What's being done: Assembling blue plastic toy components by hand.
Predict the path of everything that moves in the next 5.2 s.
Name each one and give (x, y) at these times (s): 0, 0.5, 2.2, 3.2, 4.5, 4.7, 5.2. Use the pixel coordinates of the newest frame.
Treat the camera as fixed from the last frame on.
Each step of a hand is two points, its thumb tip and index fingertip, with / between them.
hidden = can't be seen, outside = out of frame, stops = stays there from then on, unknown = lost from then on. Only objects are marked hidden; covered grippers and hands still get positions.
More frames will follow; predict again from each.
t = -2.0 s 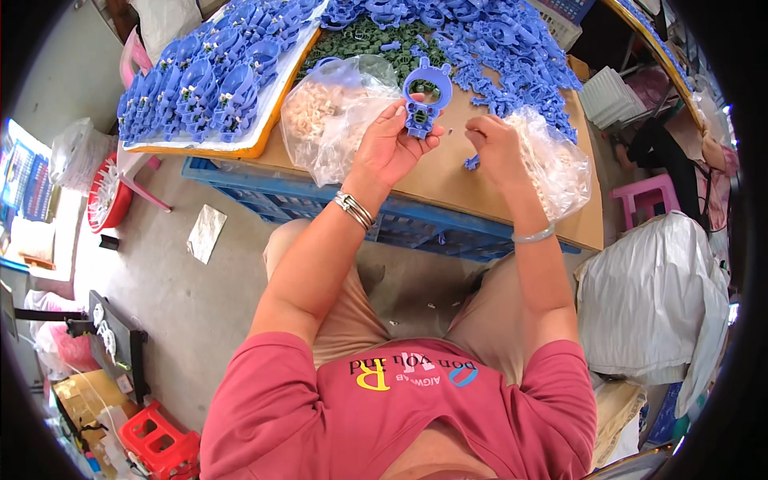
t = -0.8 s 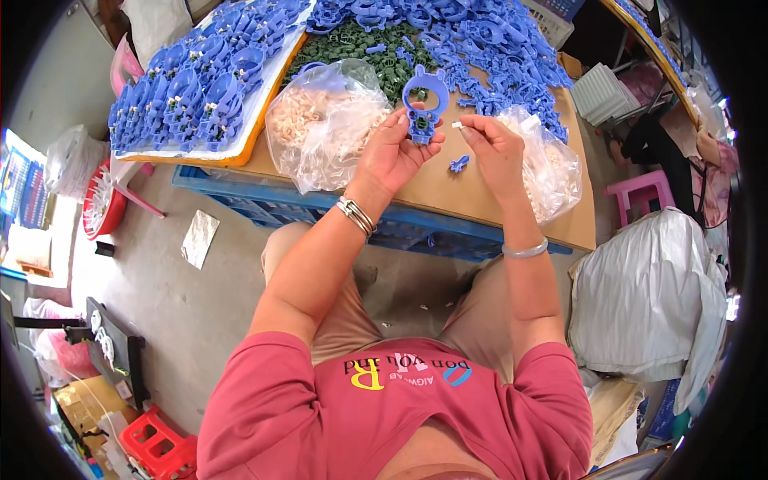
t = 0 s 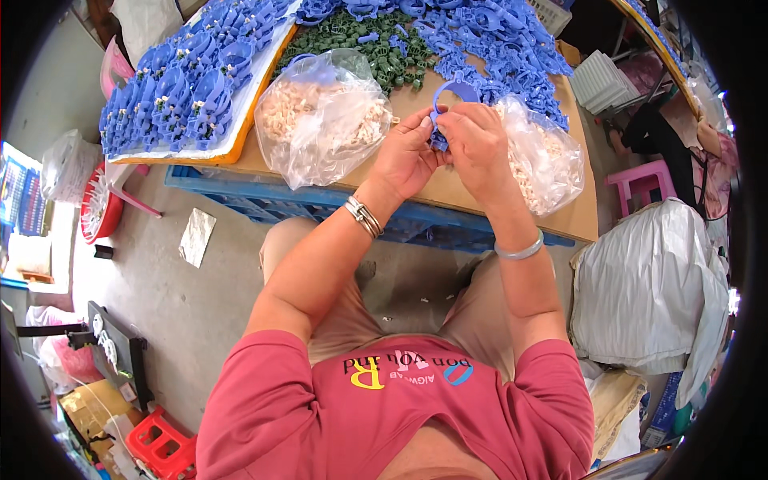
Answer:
blue ring-shaped toy body: (449, 108) (447, 105) (399, 92) (408, 92) (409, 92) (414, 97) (433, 106)
clear bag of small cream parts: (542, 160) (542, 160) (544, 162) (530, 155) (524, 154) (544, 156) (544, 156)
left hand: (426, 116)/(441, 106) (424, 114)/(437, 103) (378, 103)/(394, 92) (387, 101)/(405, 90) (390, 102)/(405, 89) (394, 105)/(409, 93) (425, 128)/(429, 106)
right hand: (448, 131)/(444, 121) (447, 128)/(451, 123) (609, 115)/(610, 108) (583, 120)/(579, 123) (566, 127)/(569, 116) (564, 122)/(566, 104) (467, 125)/(465, 117)

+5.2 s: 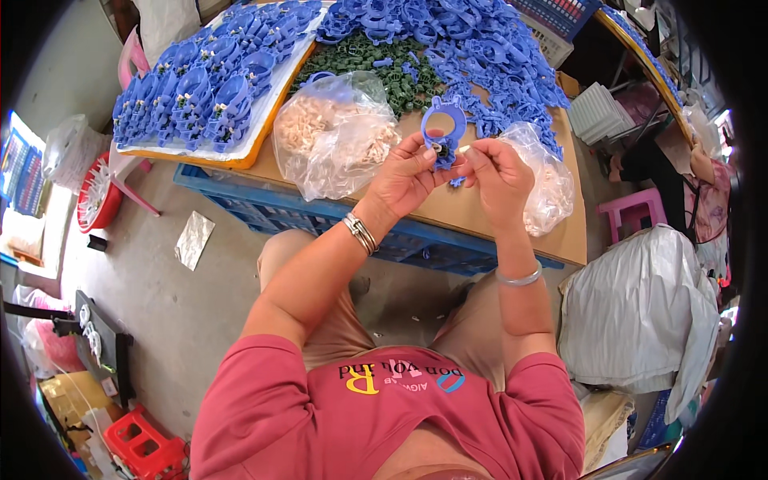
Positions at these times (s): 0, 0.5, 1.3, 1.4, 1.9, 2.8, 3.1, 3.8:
right hand: (472, 152)/(471, 144) (465, 152)/(468, 147) (465, 155)/(471, 148) (465, 152)/(473, 144) (466, 154)/(473, 142) (464, 149)/(464, 139) (487, 141)/(489, 122) (450, 156)/(468, 129)

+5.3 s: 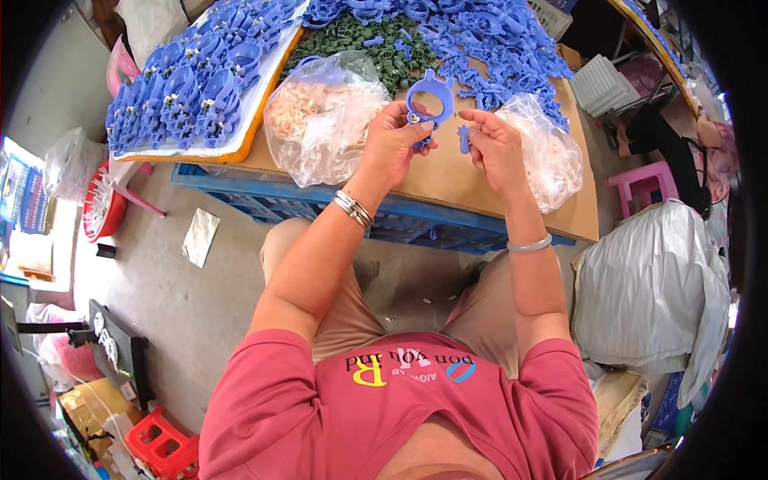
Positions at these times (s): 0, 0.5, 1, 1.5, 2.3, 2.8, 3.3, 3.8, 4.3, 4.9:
blue ring-shaped toy body: (427, 108) (447, 117) (445, 117) (453, 113) (459, 106) (452, 105) (441, 112) (443, 114) stops
left hand: (430, 124)/(425, 112) (438, 124)/(443, 114) (427, 120)/(438, 116) (431, 125)/(422, 102) (437, 140)/(450, 125) (430, 132)/(435, 113) (414, 119)/(422, 111) (416, 119)/(422, 114) (425, 125)/(429, 119) (429, 125)/(431, 122)
right hand: (471, 129)/(459, 121) (470, 119)/(463, 123) (467, 119)/(464, 126) (474, 115)/(471, 123) (477, 115)/(472, 121) (475, 116)/(467, 118) (471, 118)/(468, 98) (473, 119)/(471, 107) (454, 128)/(454, 123) (452, 129)/(453, 123)

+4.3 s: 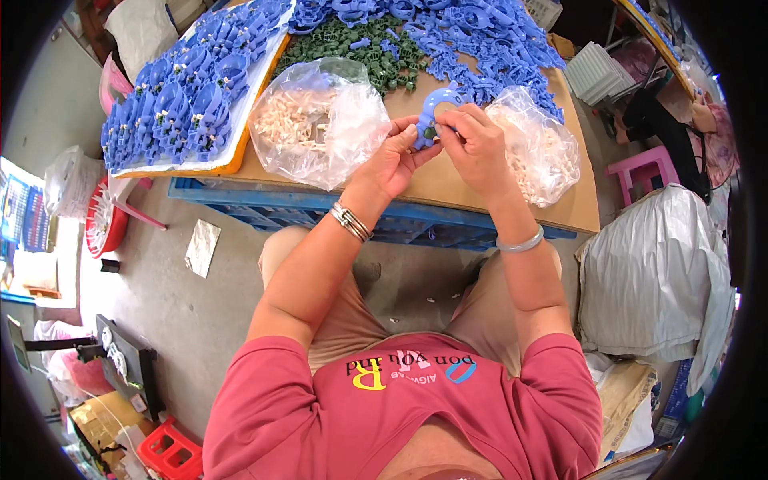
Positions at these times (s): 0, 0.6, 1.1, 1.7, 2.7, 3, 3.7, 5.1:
blue ring-shaped toy body: (434, 116) (435, 114) (428, 111) (434, 113) (434, 111) (433, 112) (433, 121) (452, 100)
small blue plastic piece: hidden hidden (451, 133) (434, 133) (433, 127) (433, 127) (431, 133) (456, 120)
left hand: (413, 125)/(418, 119) (418, 125)/(419, 122) (409, 117)/(410, 115) (412, 119)/(416, 119) (412, 119)/(420, 111) (414, 120)/(423, 115) (413, 121)/(423, 123) (434, 123)/(433, 106)
right hand: (442, 126)/(443, 121) (440, 128)/(441, 122) (455, 120)/(453, 111) (446, 132)/(444, 122) (447, 123)/(445, 115) (449, 126)/(444, 115) (450, 134)/(444, 124) (467, 114)/(460, 121)

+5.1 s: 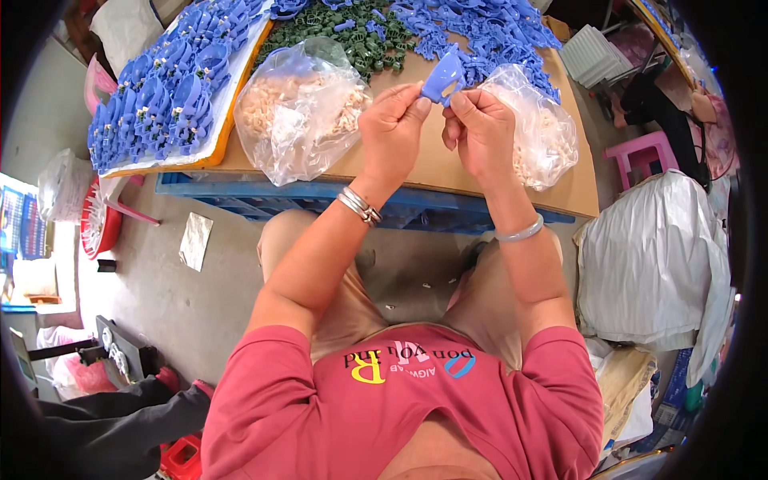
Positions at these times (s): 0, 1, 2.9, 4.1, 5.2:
blue ring-shaped toy body: (443, 79) (412, 76) (397, 77) (413, 77) (416, 77)
small blue plastic piece: (448, 100) hidden (418, 119) stops
left hand: (424, 104)/(423, 86) (390, 88)/(399, 79) (380, 89)/(388, 84) (402, 98)/(402, 86) (402, 97)/(403, 84)
right hand: (459, 93)/(451, 101) (466, 98)/(464, 95) (478, 69)/(477, 63) (438, 95)/(439, 82) (437, 98)/(436, 90)

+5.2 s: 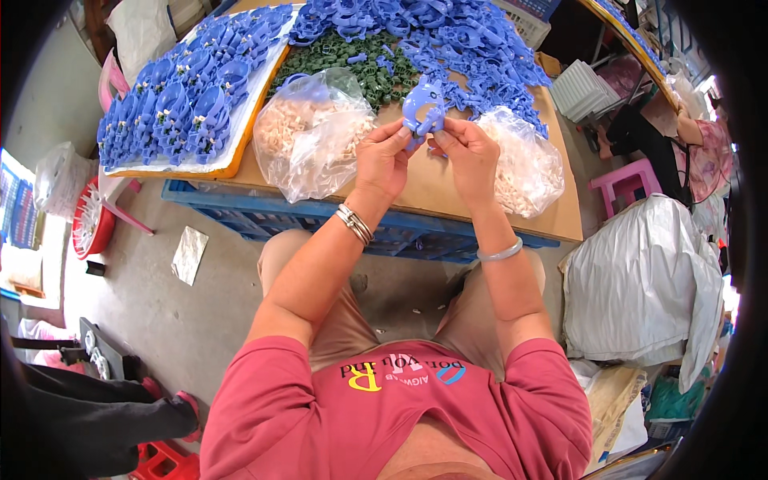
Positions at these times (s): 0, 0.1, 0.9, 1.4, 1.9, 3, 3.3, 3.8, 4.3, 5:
blue ring-shaped toy body: (421, 112) (422, 113) (424, 114) (425, 122) (426, 139) (421, 111) (427, 114) (417, 123) (421, 120) (423, 113)
small blue plastic piece: (430, 126) (430, 126) (431, 130) (431, 130) (436, 131) (431, 126) (434, 127) (450, 126) (431, 126) (433, 126)
left hand: (408, 129)/(409, 118) (407, 128)/(410, 117) (405, 126)/(411, 117) (408, 129)/(413, 124) (410, 137)/(418, 138) (407, 129)/(406, 119) stops

